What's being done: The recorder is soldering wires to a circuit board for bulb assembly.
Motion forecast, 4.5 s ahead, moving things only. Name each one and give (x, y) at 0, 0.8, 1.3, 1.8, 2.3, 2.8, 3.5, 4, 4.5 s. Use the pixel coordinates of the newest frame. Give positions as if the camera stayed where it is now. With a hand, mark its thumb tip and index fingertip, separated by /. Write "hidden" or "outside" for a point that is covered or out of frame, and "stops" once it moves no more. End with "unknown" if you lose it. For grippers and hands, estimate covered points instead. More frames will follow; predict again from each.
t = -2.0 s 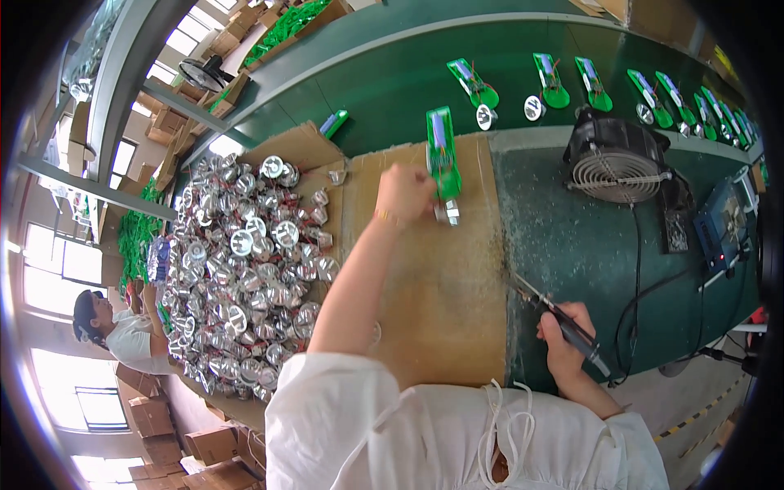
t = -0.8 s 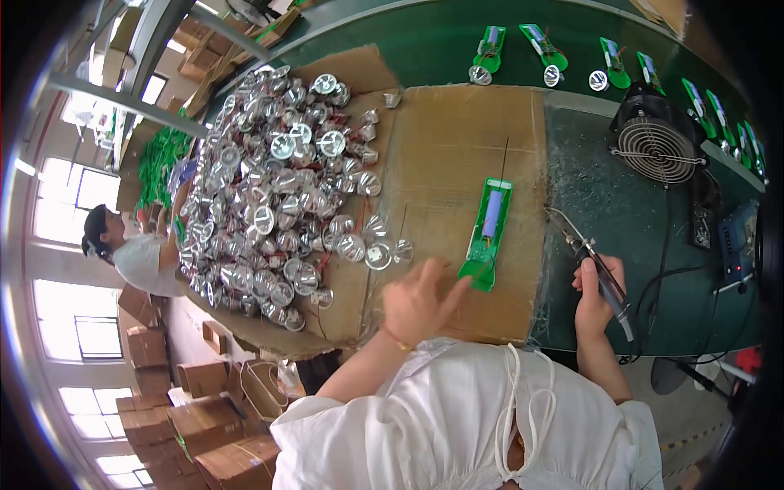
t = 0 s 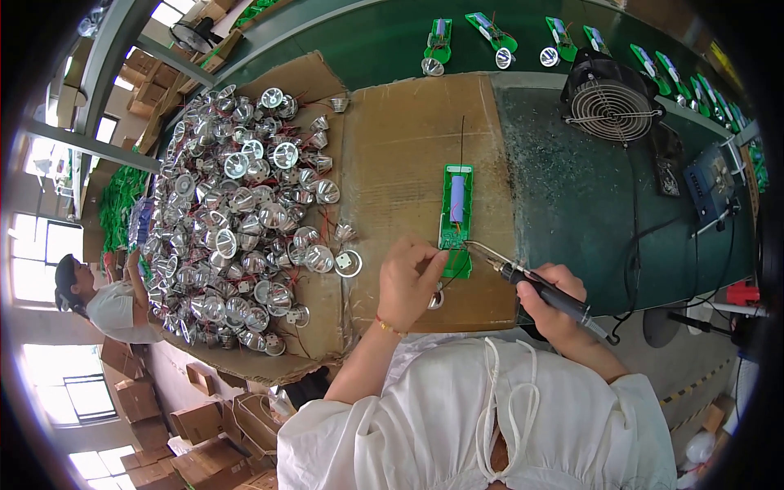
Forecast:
soldering iron: (548, 292) (550, 290) (544, 283) (546, 284) (581, 258) (578, 259) (581, 262) (582, 250) (582, 252)
green housing with battery and circuit board: (457, 220) (457, 220) (457, 220) (457, 220) (457, 220) (412, 49) (432, 45) stops
green housing with battery and circuit board: hidden hidden hidden (331, 62) (331, 62) (331, 62) (402, 75) (450, 205) (450, 205)
silver reflector bulb with wires: (435, 298) (437, 299) (436, 301) (435, 300) (432, 300) (413, 84) (426, 69) stops
left hand: (442, 253)/(437, 256) (447, 252)/(441, 256) (449, 252)/(441, 259) (449, 250)/(442, 261) (442, 250)/(434, 253) (399, 58)/(393, 64) (421, 58)/(390, 51) (394, 225)/(364, 223) (409, 237)/(397, 235)
right hand: (522, 280)/(532, 274) (520, 279)/(529, 276) (511, 271)/(520, 270) (520, 268)/(527, 268) (559, 241)/(564, 242) (554, 244)/(560, 244) (555, 243)/(561, 240) (559, 229)/(563, 230) (557, 228)/(560, 229)

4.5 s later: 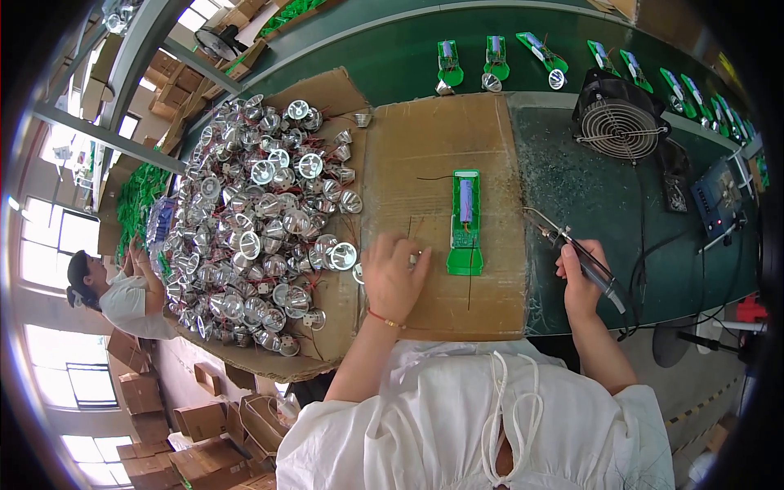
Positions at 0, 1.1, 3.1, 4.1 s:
soldering iron: (590, 267) (552, 290) (567, 265) (554, 265)
green housing with battery and circuit board: (466, 222) (466, 222) (466, 222) (410, 59)
silver reflector bulb with wires: (413, 258) (446, 288) (461, 288) (413, 88)
left hand: (426, 250)/(414, 247) (457, 255)/(449, 258) (426, 250)/(422, 255) (390, 75)/(388, 79)
right hand: (566, 244)/(569, 245) (518, 277)/(530, 277) (549, 244)/(553, 243) (537, 247)/(540, 245)

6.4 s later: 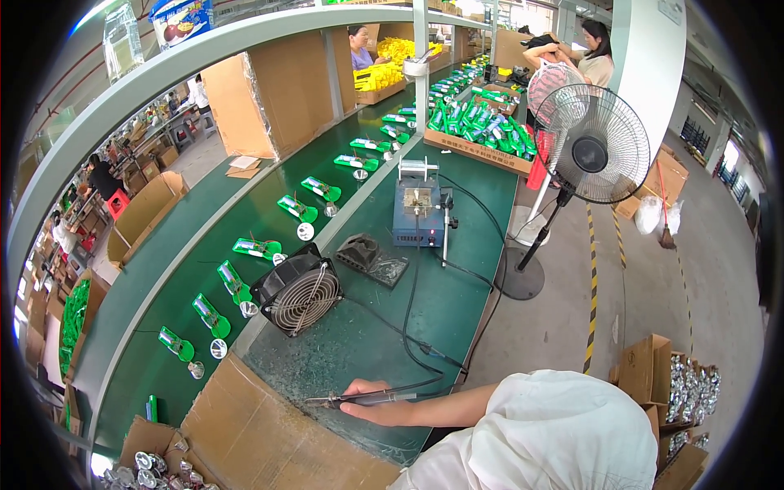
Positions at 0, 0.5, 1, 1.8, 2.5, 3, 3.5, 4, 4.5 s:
soldering iron: (370, 398) (370, 398) (389, 388) (383, 379) (386, 390) (390, 397) (377, 391) (378, 389) (368, 429)
green housing with battery and circuit board: (152, 409) (152, 409) (152, 409) (152, 409) (152, 409) (153, 382) (283, 440) stops
silver reflector bulb with wires: hidden hidden hidden hidden hidden hidden (209, 463) (209, 468) (248, 478)
right hand: (343, 406)/(348, 398) (342, 405)/(346, 397) (360, 396)/(363, 392) (357, 386)/(361, 381) (360, 402)/(364, 396) (366, 410)/(368, 399) (353, 399)/(357, 393) (350, 396)/(354, 392) (343, 442)/(347, 435)

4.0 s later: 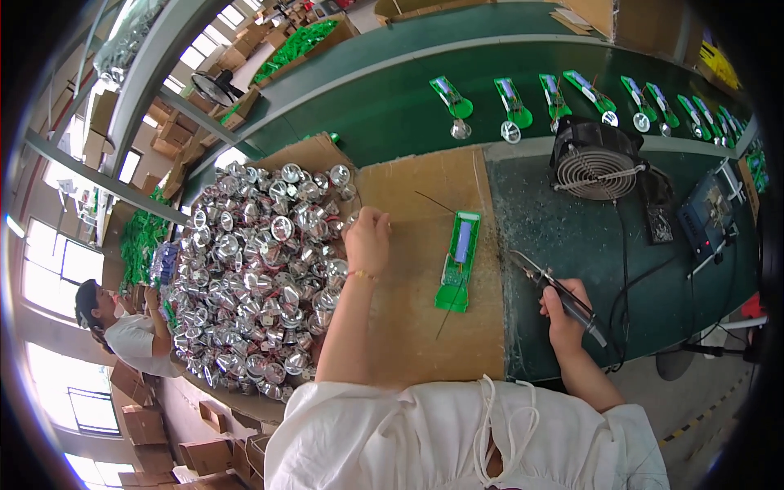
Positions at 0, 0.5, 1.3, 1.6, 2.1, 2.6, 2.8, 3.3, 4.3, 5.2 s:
soldering iron: (572, 305) (534, 328) (539, 325) (543, 327) (536, 325) (536, 312) (538, 319) (565, 313) (558, 318) (567, 301)
green housing with battery and circuit board: hidden (333, 143) (333, 143) (333, 143) (333, 143) (333, 143) (333, 143) (333, 143) (370, 99) (436, 275)
silver reflector bulb with wires: (352, 223) (379, 258) (431, 324) (431, 326) (429, 323) (431, 324) (430, 324) (424, 325) (432, 135) (432, 135)
left hand: (386, 214)/(381, 215) (443, 296)/(438, 295) (446, 293)/(440, 296) (445, 295)/(440, 294) (443, 291)/(439, 290) (448, 288)/(439, 293) (447, 287)/(438, 293) (436, 288)/(432, 288) (375, 108)/(362, 87) (396, 280)/(383, 260)
right hand: (549, 286)/(552, 285) (504, 315)/(513, 313) (509, 310)/(519, 311) (514, 313)/(525, 311) (505, 313)/(516, 311) (504, 301)/(511, 303) (512, 306)/(519, 303) (539, 297)/(546, 295) (530, 301)/(539, 297) (539, 280)/(544, 280)

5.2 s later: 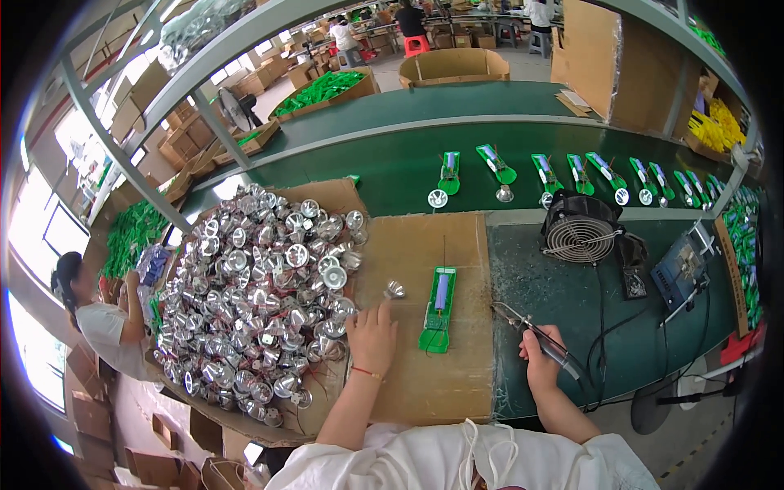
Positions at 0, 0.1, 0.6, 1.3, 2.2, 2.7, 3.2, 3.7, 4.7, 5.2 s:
soldering iron: (551, 348) (551, 346) (552, 345) (551, 345) (554, 341) (548, 346) (541, 350) (529, 356) (507, 372) (515, 368)
silver reflector bulb with wires: (344, 309) (368, 325) (385, 336) (411, 353) (413, 363) (414, 369) (414, 367) (405, 366) (392, 367) (397, 366)
left hand: (395, 322)/(387, 302) (404, 343)/(406, 332) (413, 337)/(401, 312) (408, 342)/(406, 338) (449, 335)/(444, 336) (416, 352)/(414, 350) (420, 348)/(415, 349) (414, 348)/(405, 349) stops
right hand: (527, 329)/(531, 331) (529, 328)/(532, 331) (529, 328)/(533, 330) (531, 327)/(535, 330) (532, 324)/(536, 327) (526, 327)/(530, 329) (520, 333)/(523, 335) (509, 340)/(515, 337) (491, 358)/(491, 349) (493, 354)/(498, 347)

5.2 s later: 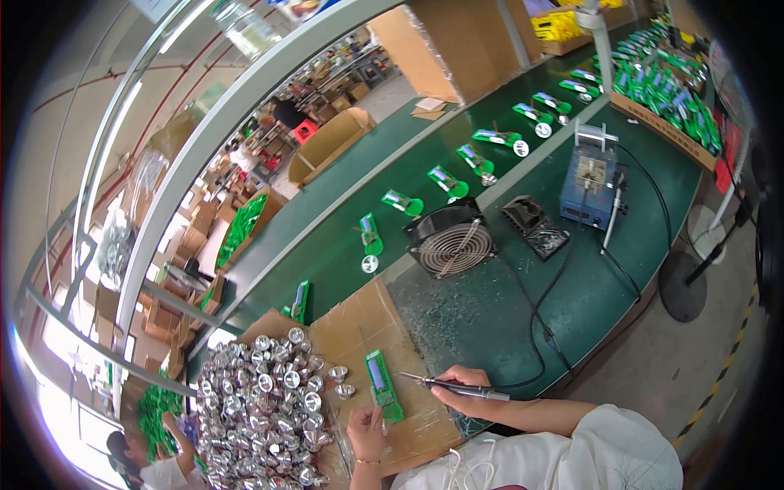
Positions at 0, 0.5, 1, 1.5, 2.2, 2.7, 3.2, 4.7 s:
soldering iron: (466, 390) (478, 380) (464, 396) (463, 399) (463, 398) (456, 396) (454, 395) (498, 370)
green housing with battery and circuit board: (299, 303) (299, 303) (299, 303) (299, 303) (299, 303) (299, 303) (299, 303) (319, 288)
silver reflector bulb with wires: (383, 428) (380, 431) hidden hidden hidden (372, 426) (373, 425) (347, 289)
left hand: (380, 408)/(377, 413) (386, 409)/(384, 413) (386, 407)/(387, 410) (391, 411)/(390, 413) (391, 410)/(390, 412) (391, 408)/(391, 410) (391, 407)/(391, 410) (324, 296)/(310, 299)
right hand: (436, 389)/(439, 380) (450, 381)/(457, 378) (440, 401)/(449, 392) (439, 403)/(449, 396) (441, 401)/(447, 394) (433, 398)/(441, 393) (432, 397)/(442, 391) (468, 370)/(477, 365)

